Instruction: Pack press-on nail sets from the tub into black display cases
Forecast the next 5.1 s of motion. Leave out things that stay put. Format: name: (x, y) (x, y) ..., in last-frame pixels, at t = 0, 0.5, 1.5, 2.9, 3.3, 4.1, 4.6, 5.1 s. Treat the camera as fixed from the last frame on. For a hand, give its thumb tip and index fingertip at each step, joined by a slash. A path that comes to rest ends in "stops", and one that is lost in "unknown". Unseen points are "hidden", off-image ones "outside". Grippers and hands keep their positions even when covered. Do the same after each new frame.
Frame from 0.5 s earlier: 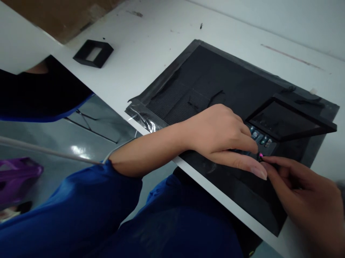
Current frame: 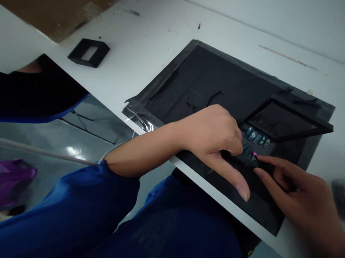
left hand: (241, 199)/(216, 151) (250, 162)/(228, 146) (245, 143)/(232, 136) (246, 146)/(238, 141) (249, 144)/(238, 141) (251, 151)/(244, 147) (247, 148)/(243, 144) (251, 143)/(247, 143)
right hand: (258, 172)/(258, 159) (264, 173)/(265, 153) (260, 173)/(261, 149) (257, 174)/(257, 154) (258, 174)/(258, 155) (260, 175)/(260, 155) (261, 168)/(257, 156) (260, 166)/(258, 158)

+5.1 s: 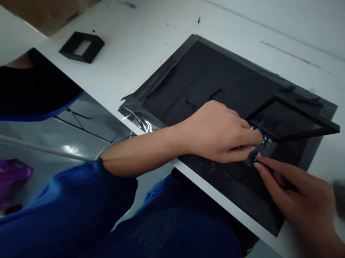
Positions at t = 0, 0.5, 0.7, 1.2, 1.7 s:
left hand: (253, 144)/(248, 143) (265, 156)/(261, 129) (263, 155)/(258, 132) (261, 156)/(262, 135) (255, 149)/(259, 129)
right hand: (262, 167)/(259, 159) (263, 160)/(263, 146) (258, 162)/(260, 145) (257, 162)/(259, 143) (267, 164)/(271, 145)

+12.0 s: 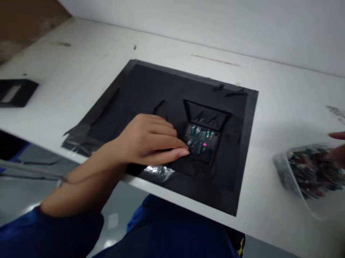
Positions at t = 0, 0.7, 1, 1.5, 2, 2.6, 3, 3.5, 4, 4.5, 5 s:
blue press-on nail with silver gem: hidden (233, 175) (207, 161) hidden hidden hidden (200, 176) (207, 167) (205, 177) (203, 189) (201, 195)
left hand: (185, 153)/(184, 151) (184, 158)/(179, 154) (187, 167)/(183, 162) (190, 193)/(208, 187) (189, 219)/(205, 204) (190, 213)/(207, 207) (185, 184)/(203, 183) (193, 178)/(205, 187) (190, 184)/(205, 184) (188, 211)/(208, 194) (197, 216)/(218, 188)

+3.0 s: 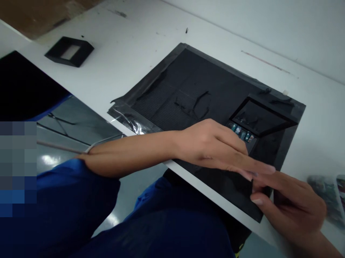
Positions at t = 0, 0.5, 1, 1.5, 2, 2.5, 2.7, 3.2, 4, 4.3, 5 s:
blue press-on nail with silver gem: (253, 174) (255, 168) (255, 177) (255, 188) (253, 193) (262, 184) (258, 189) (256, 198) (259, 182) (261, 174) (251, 151)
left hand: (241, 178)/(261, 182) (242, 174)/(250, 185) (245, 179)/(257, 183) (247, 204)/(265, 194) (243, 210)/(265, 190) (255, 201)/(253, 184) (247, 207)/(252, 190) (246, 214)/(261, 195) (251, 191)/(261, 174) (255, 196)/(266, 163) (257, 171)/(252, 153)
right hand: (249, 191)/(249, 180) (256, 179)/(255, 181) (255, 180)/(257, 172) (257, 184)/(253, 189) (250, 195)/(251, 201) (253, 188)/(251, 192) (252, 195)/(252, 198) (248, 210)/(252, 208) (258, 184)/(254, 181) (259, 174)/(256, 179) (246, 160)/(249, 161)

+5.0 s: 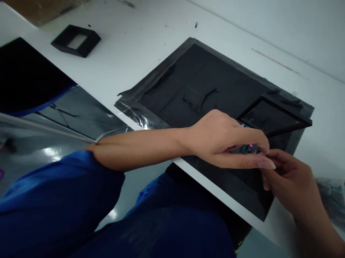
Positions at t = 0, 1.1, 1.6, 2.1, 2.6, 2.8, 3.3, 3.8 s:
blue press-on nail with silver gem: (258, 150) hidden hidden (250, 151) hidden hidden hidden hidden
left hand: (271, 169)/(262, 152) (266, 169)/(254, 150) (265, 172)/(254, 151) (265, 179)/(250, 155) (269, 164)/(254, 148) (267, 156)/(251, 148) (267, 156)/(247, 149) (266, 153)/(246, 144)
right hand: (253, 160)/(255, 160) (255, 157)/(261, 148) (254, 158)/(258, 145) (252, 157)/(256, 149) unknown

